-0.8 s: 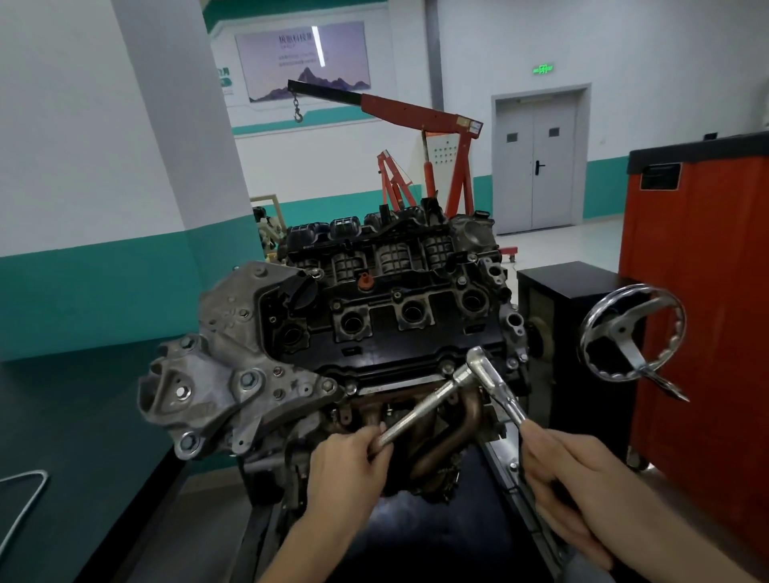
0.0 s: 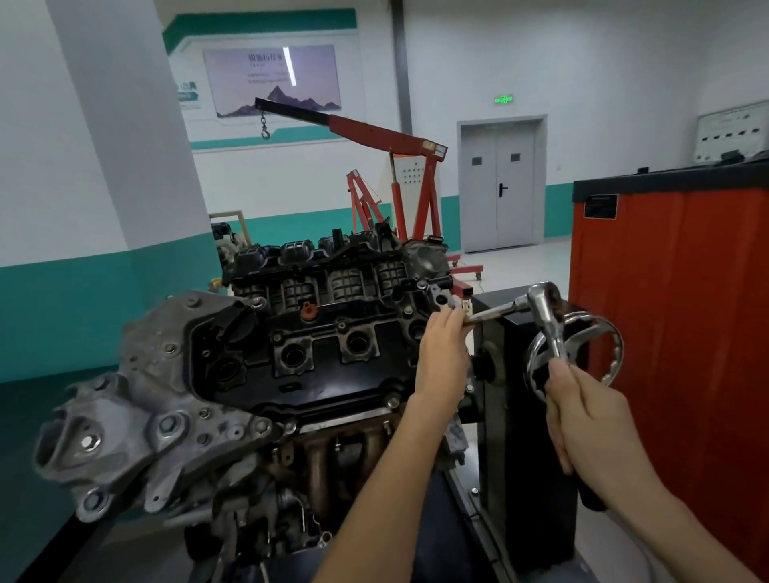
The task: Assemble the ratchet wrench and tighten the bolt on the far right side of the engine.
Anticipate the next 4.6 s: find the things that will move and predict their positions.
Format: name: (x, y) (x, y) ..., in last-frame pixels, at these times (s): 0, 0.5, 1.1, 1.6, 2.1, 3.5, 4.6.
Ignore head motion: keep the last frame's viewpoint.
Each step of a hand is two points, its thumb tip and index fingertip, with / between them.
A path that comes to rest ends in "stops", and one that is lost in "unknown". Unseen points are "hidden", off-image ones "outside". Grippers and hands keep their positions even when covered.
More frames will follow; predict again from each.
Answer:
ratchet wrench with extension and socket: (558, 345) (484, 319) (470, 342) (435, 362) (477, 323) (478, 340) (434, 364)
left hand: (461, 321)/(466, 324) (448, 304)/(449, 315) (438, 316)/(451, 314) (444, 309)/(443, 327) (439, 314)/(449, 314) (438, 318)/(437, 334) (444, 309)/(434, 327)
right hand: (553, 359)/(552, 415) (478, 326)/(491, 362) (481, 384)/(500, 390) (418, 416)/(427, 419) (508, 343)/(515, 340) (506, 375)/(501, 366) (417, 424)/(427, 421)

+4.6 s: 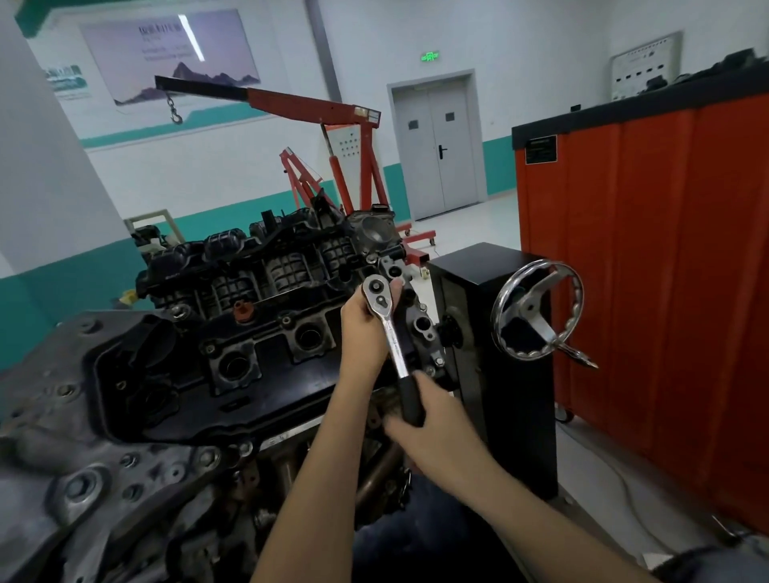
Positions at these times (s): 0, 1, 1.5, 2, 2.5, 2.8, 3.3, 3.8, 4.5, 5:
ratchet wrench with extension and socket: (395, 347) (425, 329) (386, 350) (432, 309) (429, 326) (429, 328) (445, 305) (386, 350) (389, 350) (427, 314)
left hand: (398, 283)/(389, 306) (399, 282)/(398, 308) (401, 280)/(388, 308) (385, 293)/(397, 296) (395, 289)/(408, 295) (395, 290)/(403, 300) (395, 294)/(404, 305) (400, 288)/(390, 308) (396, 285)/(379, 310) (386, 278)/(388, 305)
right hand: (387, 417)/(397, 413) (436, 379)/(447, 381) (366, 408)/(374, 412) (461, 339)/(468, 337) (449, 370)/(446, 367) (446, 375)/(451, 373) (476, 338)/(470, 334) (370, 408)/(372, 405) (387, 410)/(387, 407) (460, 347)/(459, 343)

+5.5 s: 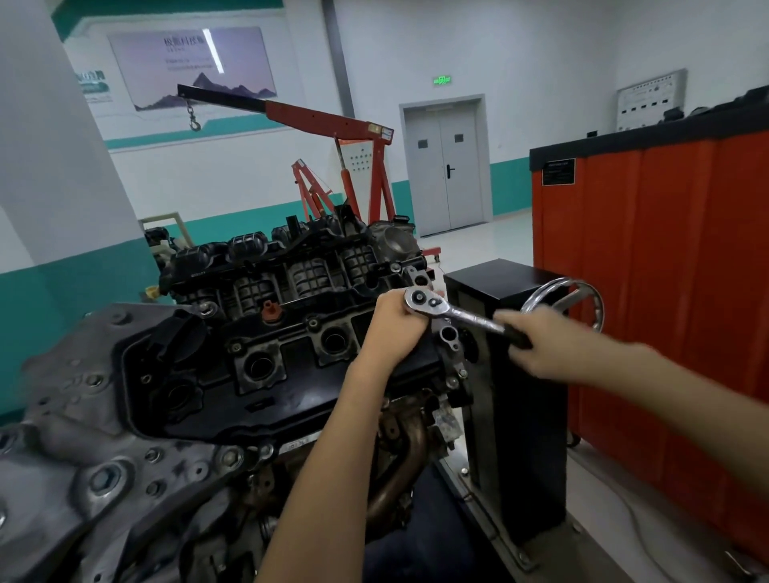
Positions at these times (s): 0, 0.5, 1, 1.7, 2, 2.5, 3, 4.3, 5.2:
ratchet wrench with extension and socket: (475, 320) (434, 363) (462, 336) (463, 308) (421, 362) (464, 324) (474, 324) (431, 362) (455, 348)
left hand: (439, 294)/(438, 319) (432, 285)/(415, 311) (425, 295)/(422, 319) (417, 294)/(421, 312) (425, 284)/(412, 311) (419, 291)/(422, 312) (422, 310)/(434, 313) (431, 290)/(412, 314) (431, 297)/(414, 317)
right hand: (508, 351)/(497, 346) (431, 423)/(428, 415) (488, 373)/(487, 367) (501, 322)/(499, 317) (401, 425)/(407, 423) (494, 361)/(495, 353) (486, 350)/(500, 359) (420, 420)/(424, 422) (470, 398)/(464, 395)

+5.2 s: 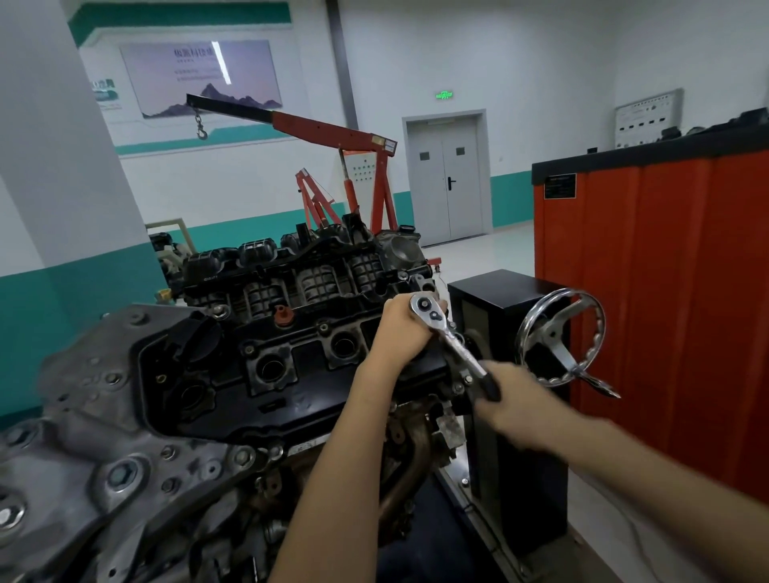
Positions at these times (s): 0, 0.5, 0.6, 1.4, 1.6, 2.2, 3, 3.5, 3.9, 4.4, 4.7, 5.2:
ratchet wrench with extension and socket: (463, 353) (439, 369) (433, 368) (430, 367) (485, 333) (453, 362) (473, 343) (430, 366) (471, 325) (452, 358) (467, 330) (476, 344)
left hand: (439, 303)/(423, 322) (432, 307)/(428, 317) (435, 300)/(422, 315) (435, 303)/(423, 322) (434, 312)/(442, 323) (436, 304)/(427, 325) (435, 308)/(442, 324) (429, 299)/(422, 325) (442, 293)/(429, 323) (437, 295)/(420, 321) (430, 294)/(427, 321) (442, 299)/(435, 322)
right hand: (476, 402)/(472, 399) (424, 424)/(425, 421) (418, 423)/(415, 421) (419, 420)/(416, 415) (510, 364)/(505, 361) (456, 417)/(448, 410) (492, 388)/(482, 379) (425, 418)/(423, 411) (500, 348)/(496, 344) (463, 413)/(448, 402) (494, 361)/(493, 357) (496, 385)/(489, 381)

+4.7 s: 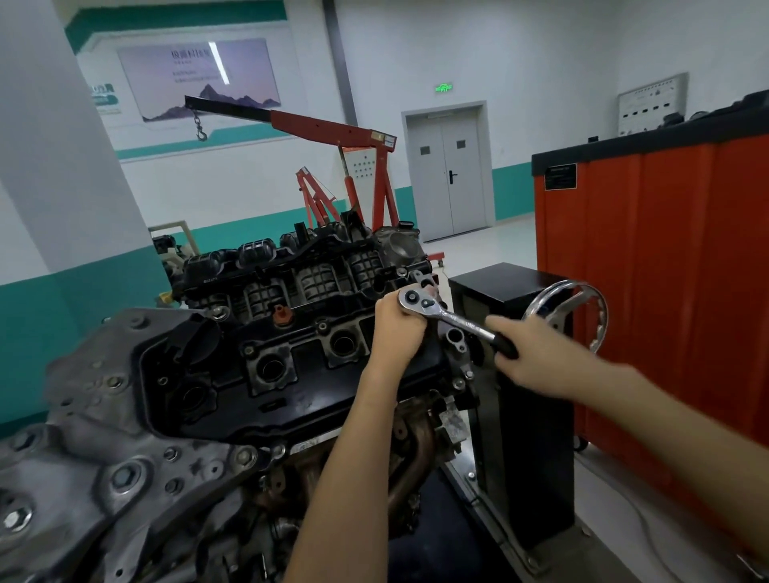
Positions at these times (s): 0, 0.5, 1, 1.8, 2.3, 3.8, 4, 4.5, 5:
ratchet wrench with extension and socket: (466, 326) (475, 340) (430, 366) (437, 362) (454, 358) (441, 363) (445, 362) (446, 360) (473, 323)
left hand: (428, 290)/(425, 318) (440, 295)/(433, 319) (428, 297)/(422, 311) (434, 293)/(419, 316) (431, 304)/(428, 324) (437, 304)/(436, 325) (435, 305)/(434, 327) (434, 305)/(438, 318) (426, 304)/(441, 313)
right hand: (493, 356)/(493, 352) (496, 380)/(488, 376) (412, 418)/(410, 411) (428, 420)/(424, 409) (455, 414)/(457, 410) (432, 421)/(433, 416) (442, 419)/(434, 410) (449, 417)/(453, 411) (504, 342)/(501, 330)

